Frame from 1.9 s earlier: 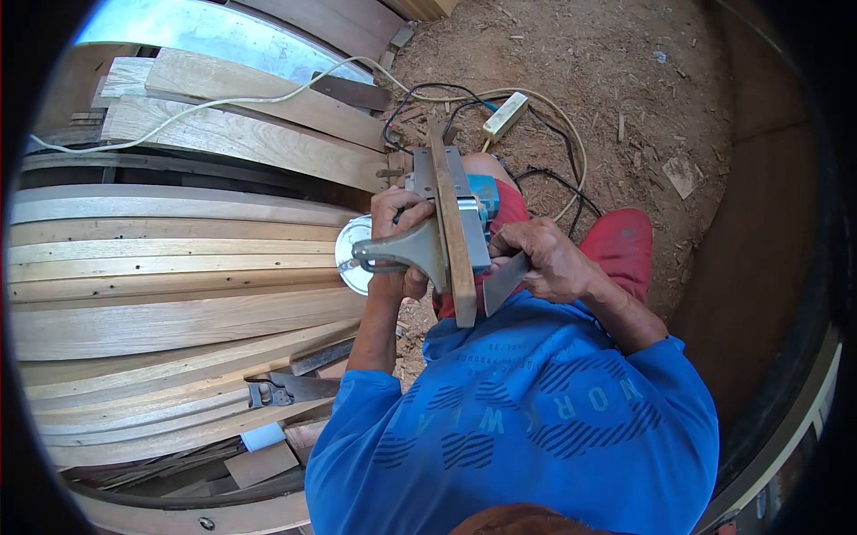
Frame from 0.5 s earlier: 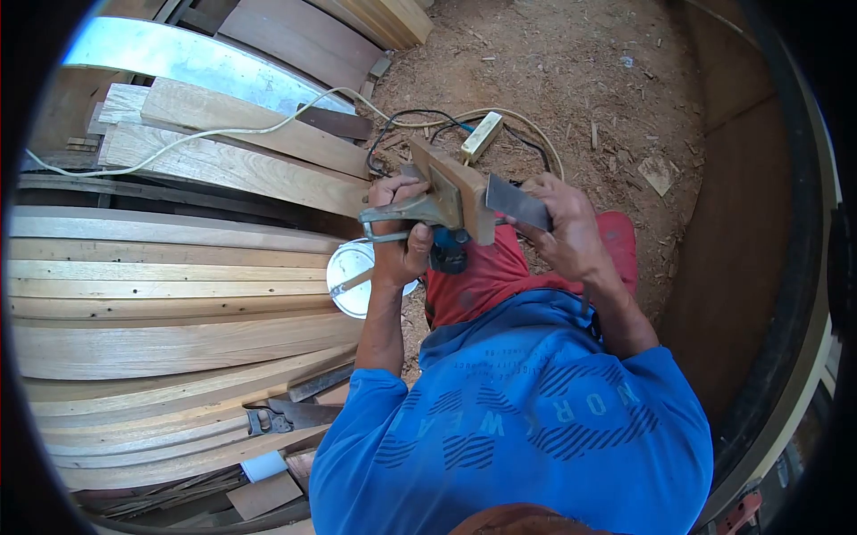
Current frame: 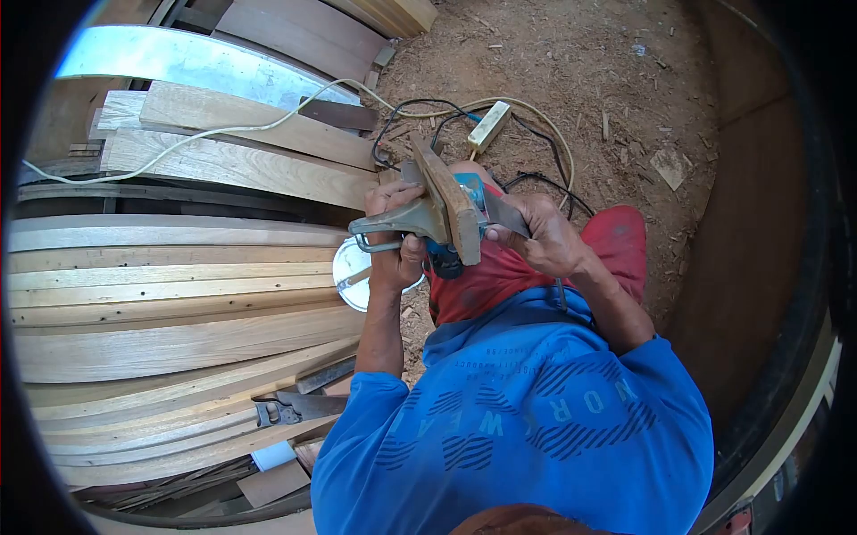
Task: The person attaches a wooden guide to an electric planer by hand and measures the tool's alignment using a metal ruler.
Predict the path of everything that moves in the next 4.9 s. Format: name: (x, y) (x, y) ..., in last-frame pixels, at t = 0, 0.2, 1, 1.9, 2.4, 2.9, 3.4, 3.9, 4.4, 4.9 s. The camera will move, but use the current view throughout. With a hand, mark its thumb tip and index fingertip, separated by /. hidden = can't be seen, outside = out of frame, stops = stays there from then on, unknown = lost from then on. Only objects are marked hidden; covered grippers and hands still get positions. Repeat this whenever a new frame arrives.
teal electric planer with wooden guide fence: (441, 211) (442, 210) (436, 212) (426, 238) (421, 242) (424, 238) (427, 237) (430, 236) (436, 241) (437, 240)
metal try square ruler with black handle: (520, 223) (521, 222) (510, 221) (513, 185) (503, 192) (509, 192) (512, 194) (515, 182) (520, 198) (520, 195)
left hand: (419, 234)/(419, 188) (420, 232)/(420, 186) (413, 239)/(416, 186) (403, 275)/(407, 224) (397, 279)/(405, 227) (404, 274)/(411, 222) (405, 272)/(413, 223) (409, 272)/(415, 224) (426, 248)/(420, 229) (425, 248)/(420, 226)
right hand: (490, 236)/(490, 227) (490, 232)/(491, 223) (478, 234)/(488, 231) (496, 181)/(514, 184) (485, 191)/(504, 191) (491, 190)/(507, 192) (493, 192)/(508, 193) (500, 179)/(515, 186) (502, 196)/(517, 199) (503, 193)/(515, 195)

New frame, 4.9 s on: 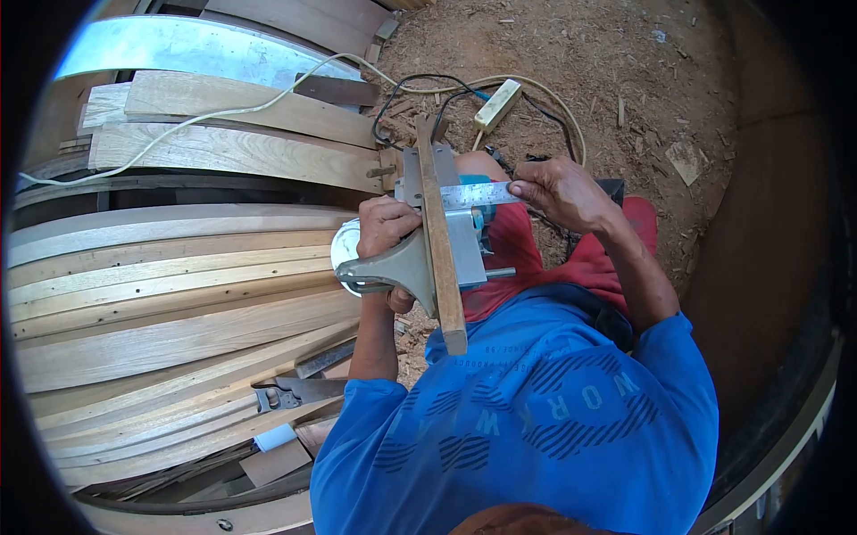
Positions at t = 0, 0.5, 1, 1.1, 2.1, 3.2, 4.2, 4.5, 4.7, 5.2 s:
teal electric planer with wooden guide fence: (438, 235) (437, 235) (436, 234) (435, 233) (442, 230) (442, 230) (442, 230) (442, 230) (443, 229) (445, 215)
metal try square ruler with black handle: (530, 191) (529, 191) (530, 192) (530, 193) (545, 188) (531, 191) (532, 192) (532, 192) (531, 193) (546, 257)
left hand: (425, 244)/(420, 219) (425, 255)/(419, 218) (420, 259)/(415, 217) (418, 266)/(416, 218) (424, 279)/(422, 217) (423, 272)/(423, 217) (426, 276)/(424, 216) (423, 272)/(424, 218) (425, 275)/(425, 216) (431, 249)/(429, 190)
right hand: (512, 189)/(525, 191) (511, 188)/(525, 191) (510, 189)/(522, 190) (508, 189)/(528, 192) (526, 197)/(522, 172) (510, 203)/(504, 181) (510, 203)/(505, 180) (510, 203)/(505, 181) (510, 203)/(504, 181) (512, 259)/(507, 223)

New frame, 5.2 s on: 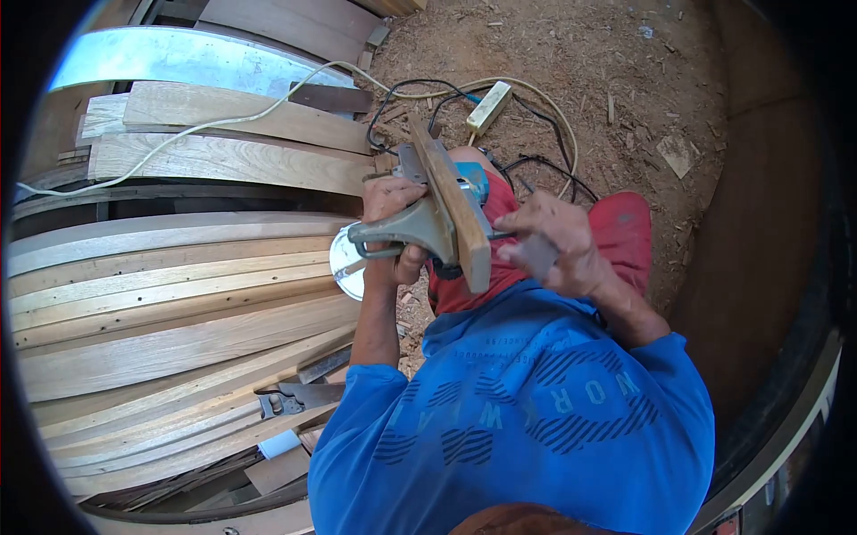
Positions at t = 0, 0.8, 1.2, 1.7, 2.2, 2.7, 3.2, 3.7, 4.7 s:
teal electric planer with wooden guide fence: (439, 214) (462, 190) (446, 208) (428, 231) (417, 233) (419, 232) (423, 231) stops
metal try square ruler with black handle: (538, 250) (506, 239) (596, 205) (544, 187) (510, 187) (512, 188) (516, 185) stops
left hand: (427, 247)/(423, 191) (451, 201)/(442, 162) (424, 244)/(425, 188) (406, 278)/(408, 214) (400, 253)/(395, 217) (399, 269)/(402, 218) (402, 269)/(405, 216) stops
right hand: (506, 253)/(499, 218) (499, 231)/(480, 207) (590, 197)/(590, 201) (540, 182)/(555, 196) (495, 187)/(519, 190) (497, 185)/(520, 189) (501, 185)/(516, 186) stops

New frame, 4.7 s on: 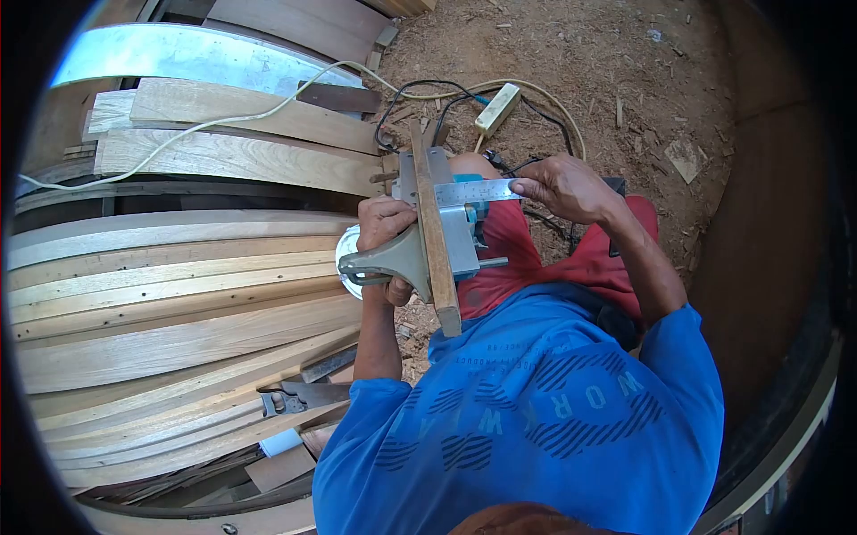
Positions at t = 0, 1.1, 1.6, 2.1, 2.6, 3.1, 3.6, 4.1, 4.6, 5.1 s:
metal try square ruler with black handle: (528, 187) (528, 187) (531, 186) (531, 185) (531, 185) (531, 185) (538, 231) (516, 260) (525, 231) (533, 190)
left hand: (413, 269)/(417, 215) (416, 268)/(417, 209) (424, 256)/(419, 211) (419, 262)/(420, 207) (418, 265)/(421, 206) (417, 267)/(422, 210) (416, 256)/(421, 196) (427, 266)/(429, 200) (419, 272)/(423, 206) (423, 266)/(415, 219)
right hand: (512, 187)/(530, 190) (512, 186)/(531, 190) (513, 186)/(536, 191) (513, 184)/(534, 187) (513, 182)/(541, 186) (515, 183)/(542, 188) (513, 253)/(506, 228) (507, 269)/(502, 245) (508, 239)/(513, 219) (524, 181)/(534, 181)

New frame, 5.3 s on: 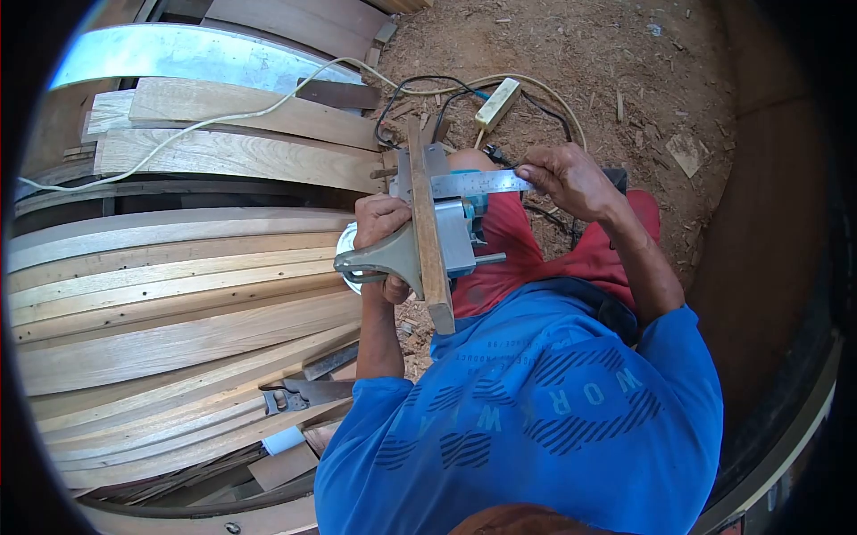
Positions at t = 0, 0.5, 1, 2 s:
left hand: (423, 239)/(409, 208) (415, 266)/(417, 206) stops

